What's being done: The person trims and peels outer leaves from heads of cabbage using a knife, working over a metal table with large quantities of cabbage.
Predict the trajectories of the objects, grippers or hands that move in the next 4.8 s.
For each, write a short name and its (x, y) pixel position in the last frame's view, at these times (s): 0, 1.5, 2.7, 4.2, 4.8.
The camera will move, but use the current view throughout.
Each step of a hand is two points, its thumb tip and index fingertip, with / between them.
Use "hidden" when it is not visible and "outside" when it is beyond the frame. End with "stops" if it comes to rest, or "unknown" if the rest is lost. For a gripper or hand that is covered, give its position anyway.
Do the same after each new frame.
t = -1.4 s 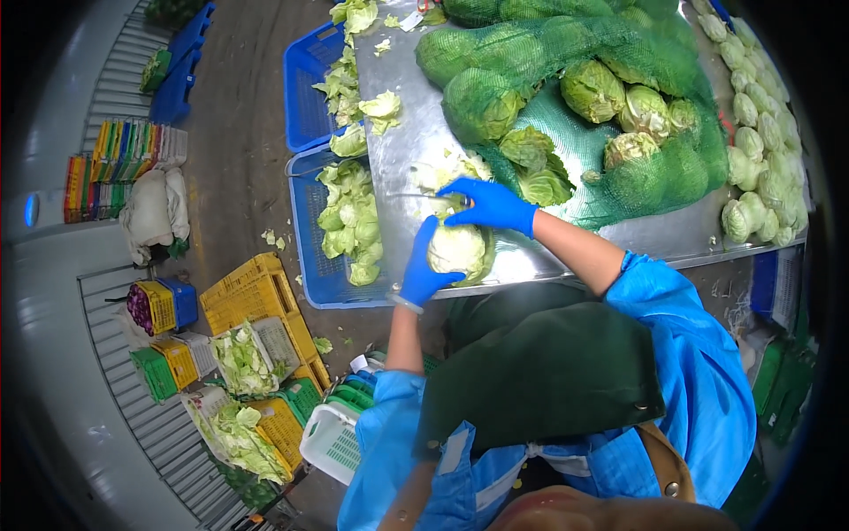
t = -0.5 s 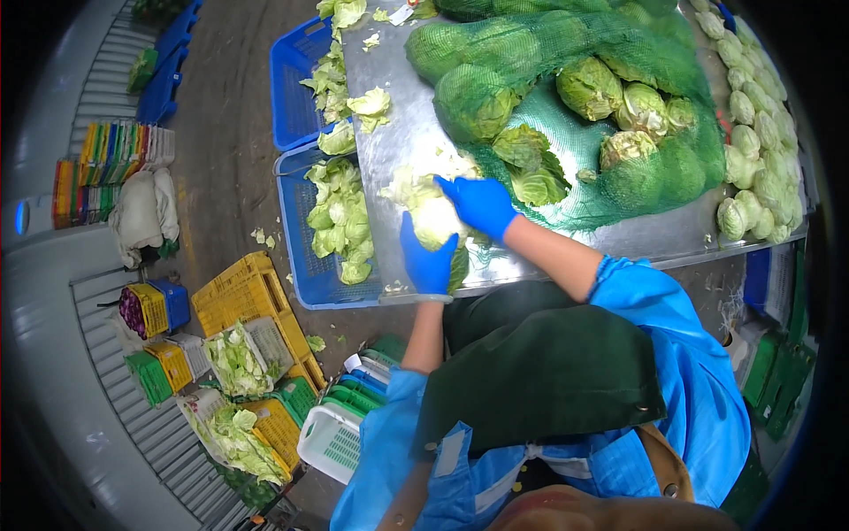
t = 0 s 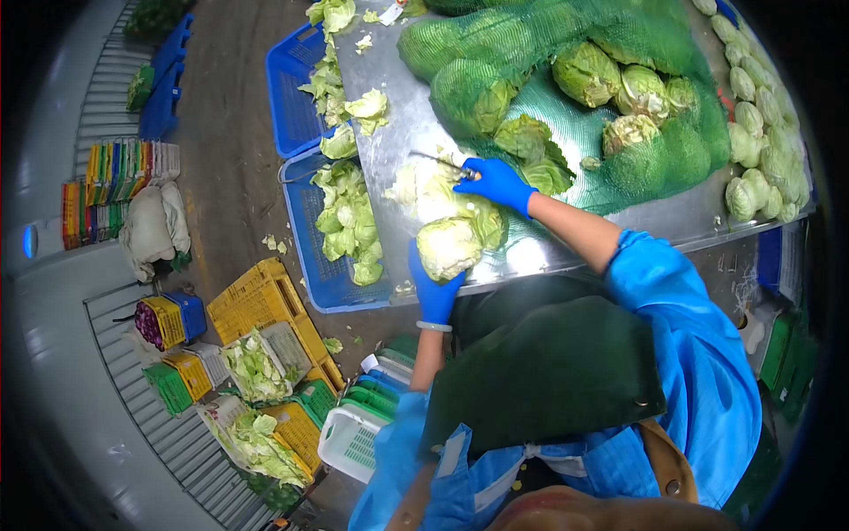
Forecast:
curved knife with wooden handle: (451, 165) (480, 140) (493, 151) (498, 188) (497, 185)
pale cabbage head: (448, 248) (431, 215) (447, 241) (472, 223) (482, 234)
bunch of peeled cabbage leaves: (448, 199) (448, 199) (448, 199) (460, 189) (403, 203)
left hand: (466, 269)/(413, 239) (413, 231)/(391, 206) (408, 228)/(430, 214) (460, 215)/(439, 191) (376, 202)/(373, 207)
right hand: (457, 191)/(464, 178) (482, 176)/(486, 136) (490, 173)/(496, 136) (486, 211)/(476, 200) (506, 222)/(484, 208)

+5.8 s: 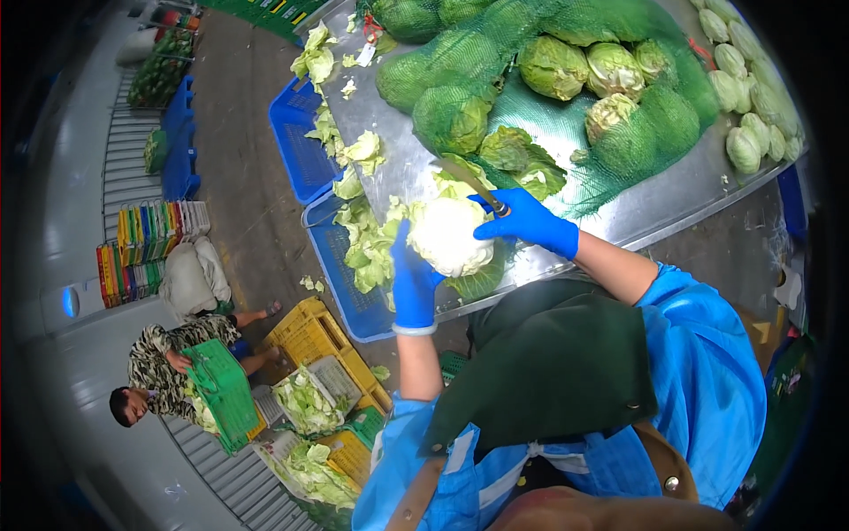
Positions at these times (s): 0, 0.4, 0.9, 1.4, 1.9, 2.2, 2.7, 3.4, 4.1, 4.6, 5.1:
curved knife with wooden handle: (480, 190) (506, 201) (542, 206) (663, 231) (763, 197) (780, 139) hidden (642, 108) (569, 204) (607, 166) (549, 249)
pale cabbage head: (451, 235) (450, 251) (454, 248) (651, 175) (770, 159) hidden hidden hidden hidden hidden hidden
leafy green cabbage head: (450, 121) (450, 121) (450, 121) (450, 121) (450, 121) (450, 121) (450, 121) (450, 121) (461, 109) (526, 186) (503, 242)
bunch of peeled cabbage leaves: (418, 219) (418, 219) (418, 219) (418, 219) (418, 219) (418, 219) (418, 219) (384, 237) (368, 240) stops
left hand: (409, 244)/(423, 218) (485, 256)/(467, 232) (499, 255)/(488, 232) (610, 195)/(605, 178) (639, 160)/(639, 159) (600, 165)/(601, 164) (601, 229)/(587, 226) (433, 252)/(403, 240) (494, 111)/(469, 98) (550, 244)/(556, 232) (483, 245)/(487, 232)
right hand: (474, 235)/(466, 209) (503, 230)/(489, 211) (539, 220)/(533, 190) (677, 188)/(657, 194) (786, 185)/(769, 170) unknown

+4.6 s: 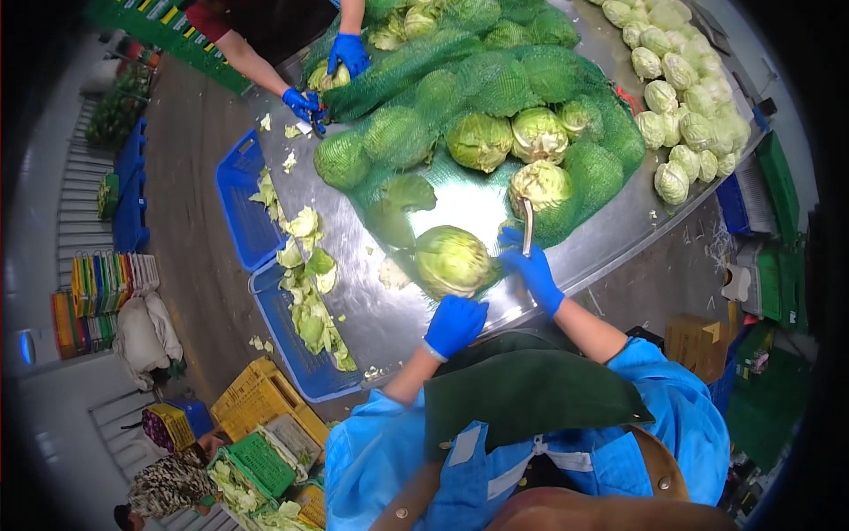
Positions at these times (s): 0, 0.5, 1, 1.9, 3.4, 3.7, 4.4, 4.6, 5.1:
curved knife with wooden handle: (528, 231) (475, 317) (427, 217) (451, 289) (426, 266) (431, 287) (404, 278) (406, 240) (426, 248)
leafy green cabbage head: (451, 262) (434, 313) (394, 238) (418, 289) (399, 294) (397, 304) (413, 300) (420, 301) (418, 322)
green mesh sack of cabbages: (480, 159) (456, 165) stops
left hand: (477, 311)/(481, 300) (416, 316)/(420, 303) (366, 258)/(374, 235) (439, 305)/(386, 276) (405, 320)/(367, 292) (398, 307)/(361, 312) (409, 300)/(378, 282) (419, 305)/(387, 284) (422, 335)/(378, 306)
right hand: (509, 261)/(504, 241) (476, 329)/(453, 314) (430, 241)/(411, 219) (463, 306)/(454, 288) (442, 285)/(440, 277) (435, 295)/(433, 286) (416, 282)/(400, 267) (415, 250)/(414, 237) (427, 263)/(420, 246)

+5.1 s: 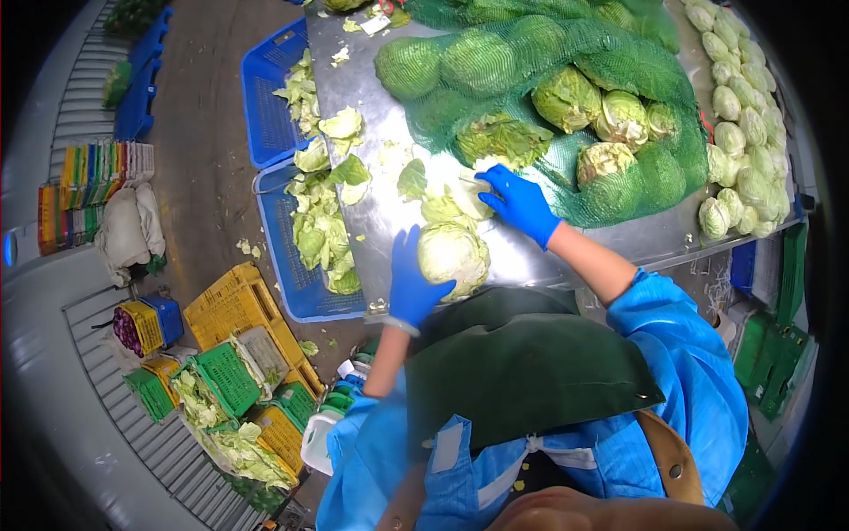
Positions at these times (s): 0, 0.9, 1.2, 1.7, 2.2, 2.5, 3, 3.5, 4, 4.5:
curved knife with wooden handle: (483, 183) (462, 172) (459, 179) (465, 184) (464, 166) (446, 205) (459, 172) (415, 133) (410, 221) (418, 220)
leafy green cabbage head: (451, 260) (439, 251) (424, 250) (451, 234) (421, 251) (434, 240) (449, 230) (454, 249) (444, 254) (450, 258)
left hand: (452, 275)/(412, 231) (436, 261)/(397, 240) (417, 264)/(384, 256) (464, 243)/(416, 217) (411, 267)/(392, 260) (433, 270)/(395, 250) (469, 255)/(423, 219) (470, 277)/(423, 238) (464, 279)/(415, 245) (442, 262)/(415, 241)
right hand: (480, 200)/(477, 179) (458, 192)/(462, 170) (457, 201)/(457, 183) (473, 210)/(469, 186) (463, 200)/(463, 170) (448, 246)/(449, 204) (472, 199)/(468, 179) (434, 153)/(427, 139) (420, 231)/(412, 220) (425, 231)/(418, 220)

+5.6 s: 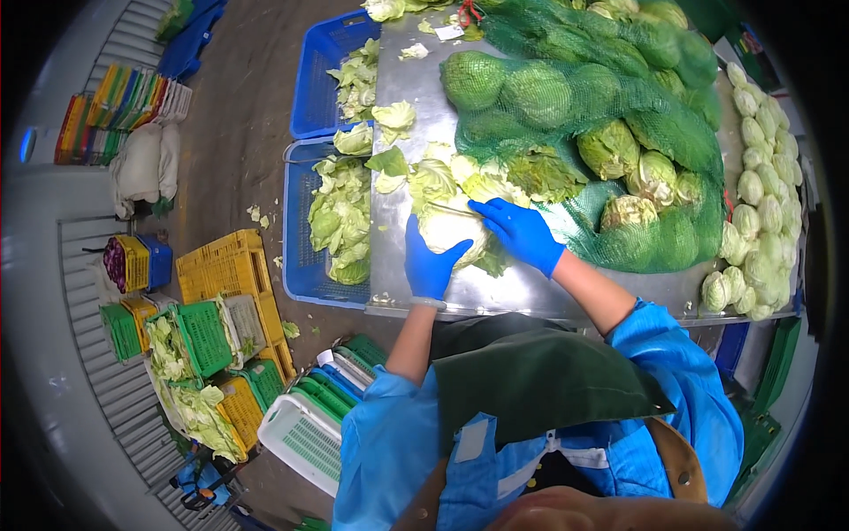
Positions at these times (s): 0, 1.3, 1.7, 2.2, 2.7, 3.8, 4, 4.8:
curved knife with wooden handle: (466, 212) (458, 228) (468, 211) (466, 218) (489, 180) (485, 172) (484, 171) (463, 203)
leafy green cabbage head: (451, 231) (447, 243) (460, 238) (458, 233) (450, 271) (429, 279) (413, 264) (432, 262)
left hand: (468, 245)/(411, 217) (474, 257)/(420, 227) (478, 252)/(427, 220) (479, 245)/(428, 216) (456, 300)/(420, 257) (423, 267)/(410, 249) (379, 258)/(402, 245) (393, 251)/(428, 238)
right hand: (484, 224)/(472, 205) (472, 245)/(465, 221) (480, 225)/(472, 200) (496, 234)/(473, 203) (480, 211)/(492, 186) (449, 232)/(455, 229) (472, 194)/(477, 189) (460, 240)/(456, 224)

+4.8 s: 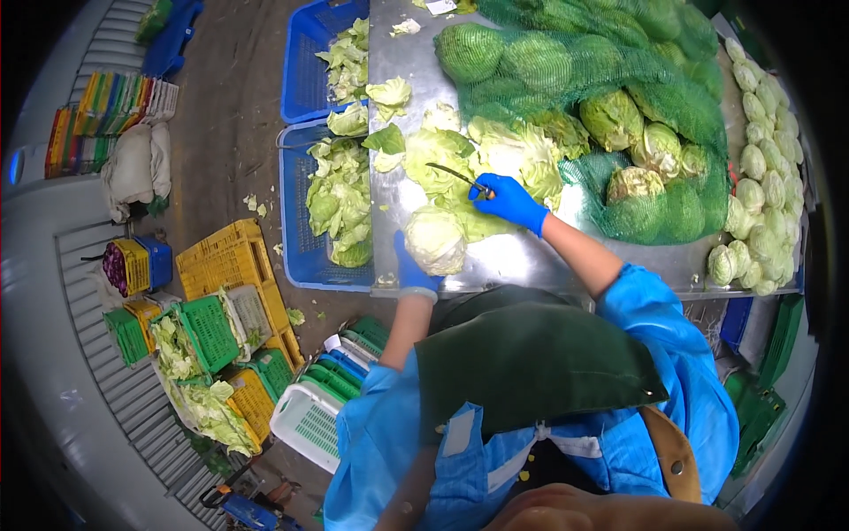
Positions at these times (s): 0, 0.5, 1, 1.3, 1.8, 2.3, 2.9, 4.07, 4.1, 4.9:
curved knife with wooden handle: (464, 179) (437, 225) (471, 151) (448, 211) (448, 172) (440, 210) (459, 175) (470, 153) (470, 167) (511, 147)
leafy green cabbage head: (435, 240) (442, 230) (436, 240) (438, 242) (440, 218) (433, 223) (441, 245) (432, 241) (434, 236) (416, 219)
left hand: (394, 231)/(429, 216) (406, 223)/(444, 215) (408, 236)/(435, 220) (456, 273)/(450, 247) (458, 249)/(416, 201) (462, 228)/(402, 205) (458, 270)/(407, 229) (423, 240)/(394, 209) (423, 236)/(394, 207) (386, 224)/(391, 201)
right hand: (464, 217)/(459, 200) (454, 228)/(442, 198) (468, 172)/(469, 144) (453, 241)/(454, 201) (462, 204)/(454, 182) (474, 226)/(449, 202) (452, 213)/(463, 186) (472, 183)/(483, 157) (465, 200)/(474, 168) (512, 175)/(513, 148)

